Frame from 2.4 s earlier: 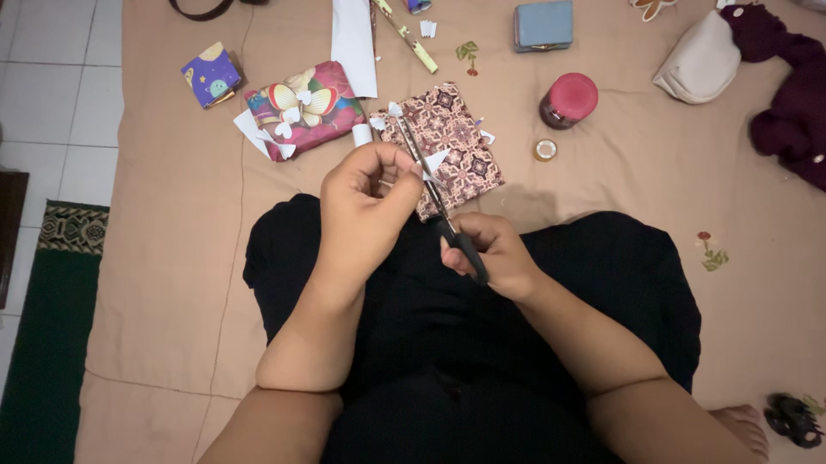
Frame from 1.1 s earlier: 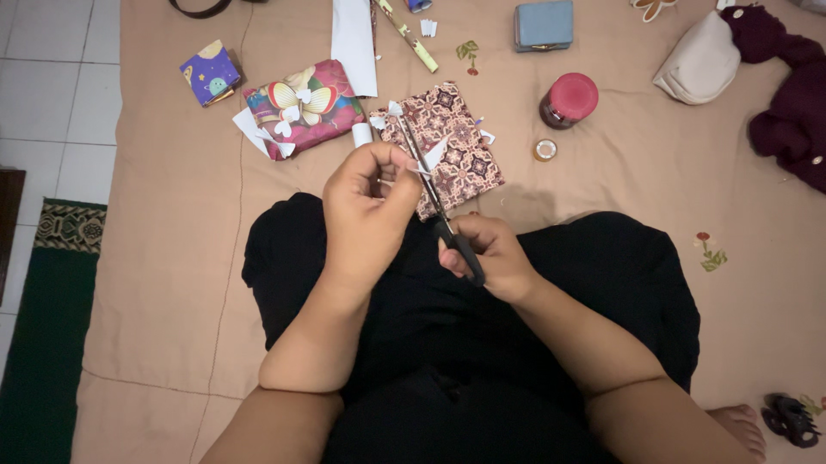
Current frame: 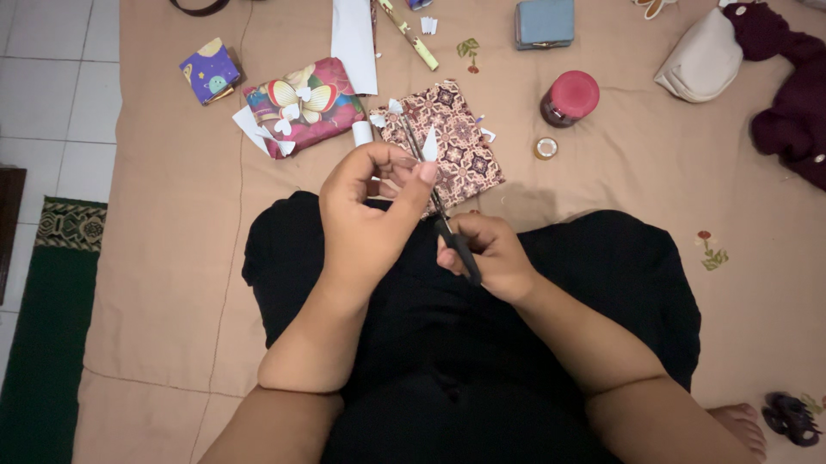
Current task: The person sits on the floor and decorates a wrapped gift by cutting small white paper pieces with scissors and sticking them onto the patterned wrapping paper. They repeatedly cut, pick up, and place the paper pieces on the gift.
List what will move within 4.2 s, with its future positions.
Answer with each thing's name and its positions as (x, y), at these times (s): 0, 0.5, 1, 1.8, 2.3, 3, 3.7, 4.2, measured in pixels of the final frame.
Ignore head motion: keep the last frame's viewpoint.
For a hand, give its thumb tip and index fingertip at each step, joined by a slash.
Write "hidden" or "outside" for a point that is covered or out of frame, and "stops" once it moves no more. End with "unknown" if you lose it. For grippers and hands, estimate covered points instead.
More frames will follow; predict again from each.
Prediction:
black-handled scissors: (436, 206) (438, 207) (449, 204) (446, 204) (447, 198) (449, 174) (523, 143) (523, 150)
white paper offcut: (410, 168) (396, 164) (414, 173) (411, 175) (412, 166) (420, 127) (332, 135) (318, 143)
left hand: (427, 169)/(411, 165) (419, 174)/(417, 172) (433, 181)/(432, 178) (432, 180)/(430, 176) (432, 175)/(435, 171) (434, 144)/(440, 144) (335, 131)/(344, 141) (370, 140)/(366, 135)
right hand: (440, 258)/(447, 256) (442, 260)/(448, 256) (451, 253)/(449, 250) (445, 253)/(450, 251) (443, 245)/(451, 245) (434, 199)/(451, 212) (518, 162)/(531, 161) (531, 162)/(534, 165)

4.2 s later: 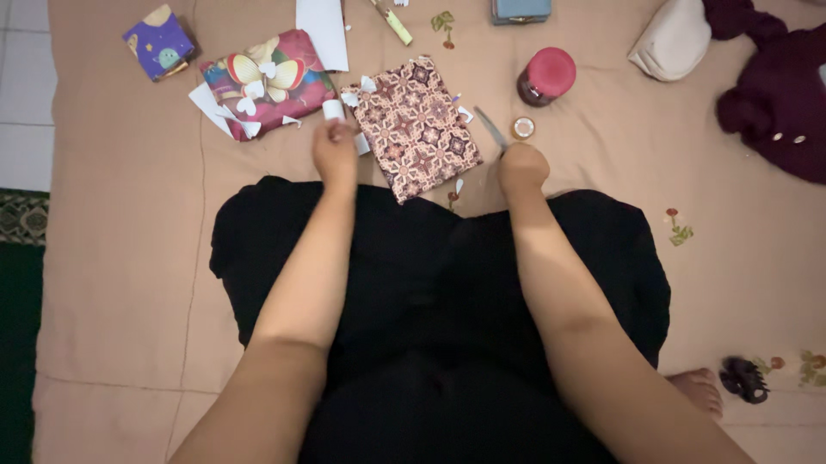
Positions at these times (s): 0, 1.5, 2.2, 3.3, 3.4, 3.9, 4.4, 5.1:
small white and pink paper heart: hidden hidden (465, 167) (472, 177) (472, 178) (481, 175) (450, 164) (413, 147)
left hand: (345, 126)/(340, 121) (413, 163)/(414, 155) (446, 179)/(447, 156) (433, 171)/(445, 175) (432, 173)/(443, 176) (453, 192)/(446, 164) (431, 162)/(433, 156) (412, 154)/(408, 152)
right hand: (508, 151)/(511, 154) (458, 169)/(464, 162) (446, 164)/(453, 151) (469, 163)/(457, 159) (470, 161)/(460, 160) (464, 160)/(465, 162) (452, 163)/(449, 155) (562, 105)/(566, 100)

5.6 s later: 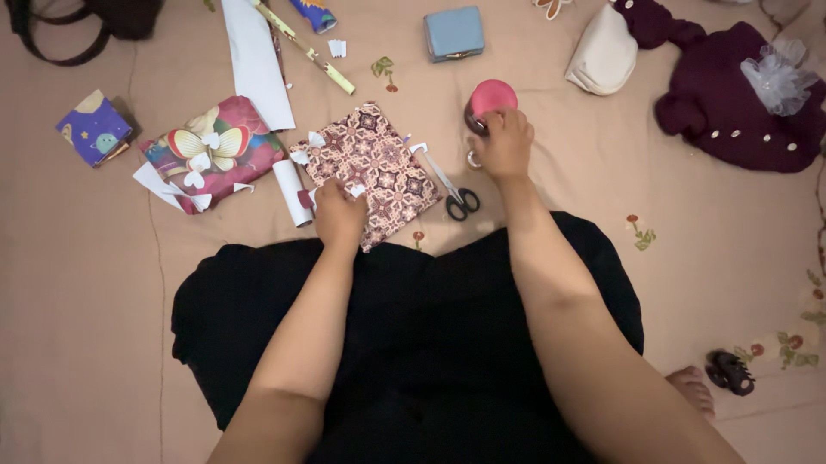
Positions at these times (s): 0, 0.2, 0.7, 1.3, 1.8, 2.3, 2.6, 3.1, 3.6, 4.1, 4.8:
piece of clear tape: hidden hidden hidden (485, 112) (492, 99) (397, 195) (384, 249) (391, 264) (382, 262) (402, 272) (376, 253)
left hand: (362, 196)/(341, 184) (362, 185)/(340, 181) (369, 179)/(357, 174) (367, 177)/(358, 174) (366, 187)/(360, 181) (373, 200)/(393, 195) (366, 237)/(382, 227) (369, 253)/(383, 247) (376, 260)/(381, 249) (386, 300)/(393, 284) (364, 257)/(374, 249)
right hand: (473, 141)/(483, 118) (468, 132)/(477, 112) (473, 120)/(476, 112) (482, 108)/(486, 109) (490, 94)/(491, 93) (409, 198)/(416, 193) (385, 269)/(395, 270) (404, 283)/(405, 290) (395, 269)/(407, 267) (408, 270)/(408, 236) (398, 313)/(405, 288)

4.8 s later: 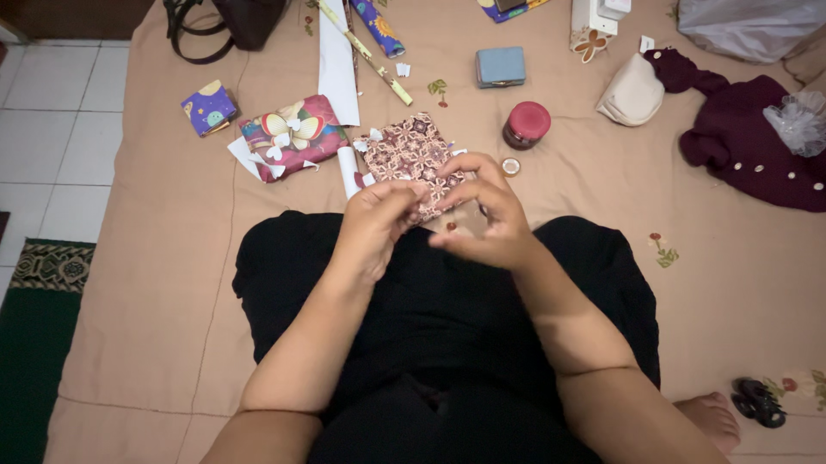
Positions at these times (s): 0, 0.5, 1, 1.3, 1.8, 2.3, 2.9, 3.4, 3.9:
gift in brown batik-patterned paper: (413, 165) (413, 165) (413, 165) (413, 165) (413, 165) (413, 165) (413, 165) (413, 165) (425, 190)
piece of clear tape: (425, 193) (435, 205) (455, 203) (454, 202) (457, 203) (458, 203) (443, 199) (446, 192) hidden
left hand: (415, 194)/(423, 192) (419, 198)/(431, 199) (437, 213)/(444, 199) (443, 214)/(448, 194) (449, 214)/(454, 199) (450, 216)/(452, 203) (435, 203)/(438, 195) (436, 201)/(437, 190) (399, 193)/(388, 199)
right hand: (438, 230)/(448, 202) (438, 215)/(448, 205) (457, 211)/(469, 197) (461, 213)/(471, 188) (465, 205)/(470, 185) (467, 203)/(469, 187) (455, 202)/(451, 190) (458, 192)/(454, 194) (494, 167)/(492, 167)

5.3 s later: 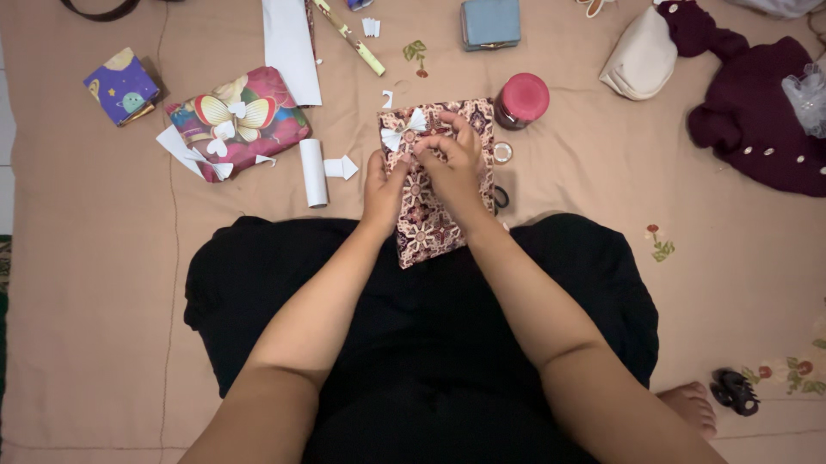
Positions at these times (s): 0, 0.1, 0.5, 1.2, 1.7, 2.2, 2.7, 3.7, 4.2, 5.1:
gift in brown batik-patterned paper: (436, 180) (435, 180) (435, 182) (441, 193) (381, 174) (335, 171) (306, 161) (385, 186) (413, 211) (417, 210)
small white and pink paper heart: (505, 226) (505, 226) (505, 226) (505, 226) (505, 226) (505, 226) (489, 209) (451, 170) (410, 174) (390, 177)
left hand: (406, 157)/(403, 150) (404, 158)/(402, 152) (400, 157)/(399, 152) (409, 163)/(405, 158) (336, 156)/(326, 148) (271, 153)/(267, 152) (239, 152)/(239, 150) (336, 158)/(336, 161) (372, 168)/(380, 168) (377, 172)/(383, 173)
right hand: (416, 151)/(421, 152) (415, 153)/(419, 154) (416, 158)/(420, 156) (417, 160)/(428, 157) (475, 147)/(481, 145) (496, 182)/(502, 173) (501, 239)/(505, 224) (452, 173)/(454, 166) (422, 184)/(416, 181) (402, 177)/(400, 169)

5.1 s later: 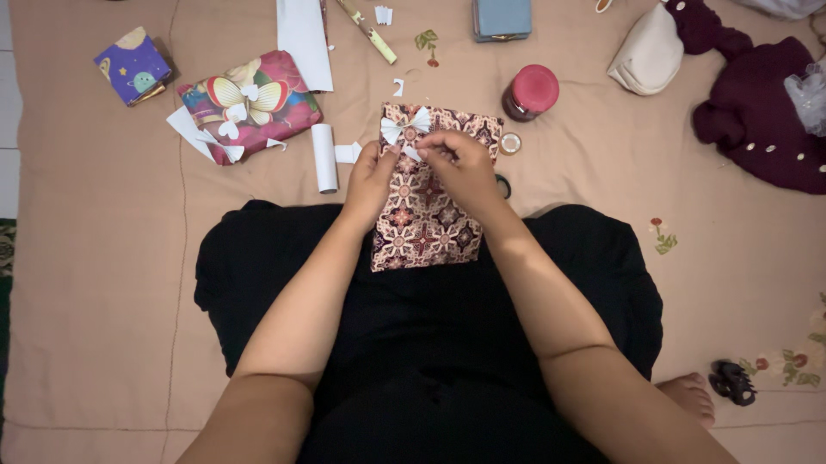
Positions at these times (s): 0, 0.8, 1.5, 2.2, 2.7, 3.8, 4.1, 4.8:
gift in brown batik-patterned paper: (434, 188) (436, 189) (439, 190) (441, 158) (417, 161) (418, 186) stops
small white and pink paper heart: (412, 152) (413, 151) (414, 153) (398, 123) (386, 122) (386, 148) stops
short white paper roll: (325, 159) (325, 159) (325, 159) (325, 159) (302, 159) (299, 192) stops
small white and pink paper piece: (346, 153) (346, 153) (346, 153) (346, 153) (350, 150) (417, 186) (426, 209) (436, 214)
left hand: (395, 150)/(400, 150) (397, 148)/(403, 148) (405, 153)/(403, 150) (384, 159)/(361, 151) (346, 157)/(335, 137) (404, 199)/(403, 179) (412, 217)/(408, 196) (426, 224)/(420, 209)
right hand: (422, 153)/(420, 146) (419, 146)/(432, 134) (418, 150)/(435, 144) (468, 155)/(463, 145) (444, 160)/(444, 156) (426, 192)/(423, 172) (439, 208)/(436, 193) (445, 205)/(436, 186)

